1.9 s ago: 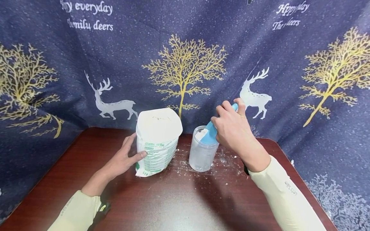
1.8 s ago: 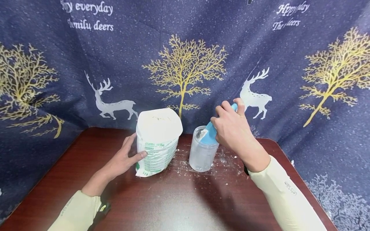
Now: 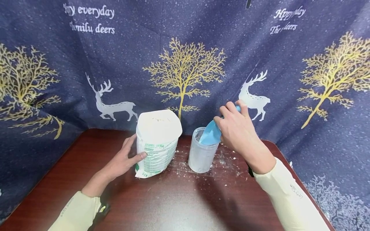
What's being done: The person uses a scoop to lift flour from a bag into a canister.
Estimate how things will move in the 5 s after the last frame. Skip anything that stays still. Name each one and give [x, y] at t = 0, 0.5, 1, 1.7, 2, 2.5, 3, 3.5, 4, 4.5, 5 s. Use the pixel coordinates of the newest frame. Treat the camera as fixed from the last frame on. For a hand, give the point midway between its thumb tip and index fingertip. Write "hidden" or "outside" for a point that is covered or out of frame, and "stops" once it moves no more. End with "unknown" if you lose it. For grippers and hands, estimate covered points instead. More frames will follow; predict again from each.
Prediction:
light blue plastic scoop: [213, 132] [216, 131] [222, 131] [223, 131] [222, 132] [217, 131] [210, 130] [202, 129] [194, 129] [189, 132] [188, 135]
right hand: [223, 125] [227, 124] [235, 123] [240, 126] [239, 127] [236, 127] [229, 125] [218, 123] [209, 123] [202, 125] [202, 130]

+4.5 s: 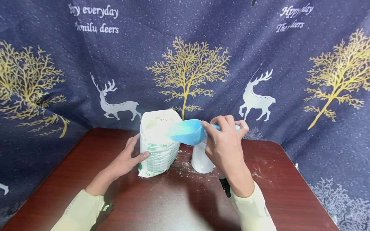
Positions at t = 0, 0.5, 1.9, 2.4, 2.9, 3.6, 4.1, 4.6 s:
light blue plastic scoop: [193, 132] [191, 135] [187, 136] [184, 135] [182, 135] [176, 135] [171, 135] [168, 134]
right hand: [206, 125] [205, 130] [200, 134] [198, 132] [196, 131] [186, 129] [180, 126] [176, 124]

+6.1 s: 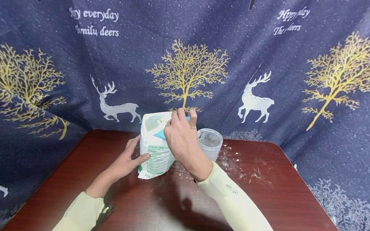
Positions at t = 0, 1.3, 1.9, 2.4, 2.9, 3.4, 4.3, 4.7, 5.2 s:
light blue plastic scoop: [164, 133] [165, 132] [166, 132] [166, 131] [167, 130] [166, 129] [169, 128] [171, 127] [174, 127]
right hand: [172, 122] [172, 126] [174, 127] [173, 127] [176, 126] [177, 124] [182, 122] [185, 121] [189, 121]

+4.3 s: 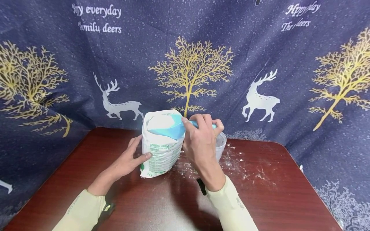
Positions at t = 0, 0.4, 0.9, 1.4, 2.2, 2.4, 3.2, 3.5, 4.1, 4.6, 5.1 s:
light blue plastic scoop: [172, 127] [174, 127] [177, 126] [183, 125] [188, 125] [192, 125] [206, 125] [212, 126] [224, 128] [231, 130] [234, 133]
right hand: [185, 121] [188, 121] [192, 120] [198, 119] [203, 119] [208, 119] [224, 120] [231, 120] [244, 124] [250, 125] [252, 127]

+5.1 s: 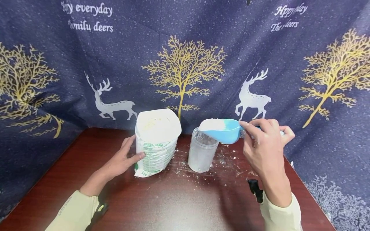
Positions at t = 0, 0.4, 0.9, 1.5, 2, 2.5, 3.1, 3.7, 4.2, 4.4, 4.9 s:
light blue plastic scoop: [226, 131] [227, 132] [228, 135] [227, 137] [227, 137] [227, 136] [225, 135] [222, 134] [218, 133] [217, 133] [214, 133]
right hand: [243, 125] [244, 125] [245, 128] [245, 130] [243, 129] [243, 128] [240, 126] [236, 124] [234, 124] [231, 124] [229, 125]

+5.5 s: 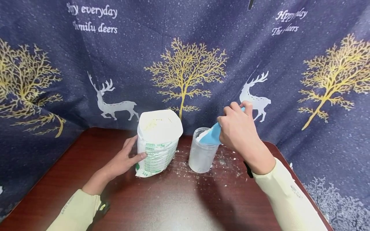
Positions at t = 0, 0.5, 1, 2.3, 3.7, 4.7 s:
light blue plastic scoop: [214, 134] [211, 135] [209, 137] [215, 133] [221, 132] [218, 128]
right hand: [229, 127] [222, 128] [217, 129] [225, 123] [235, 123] [233, 118]

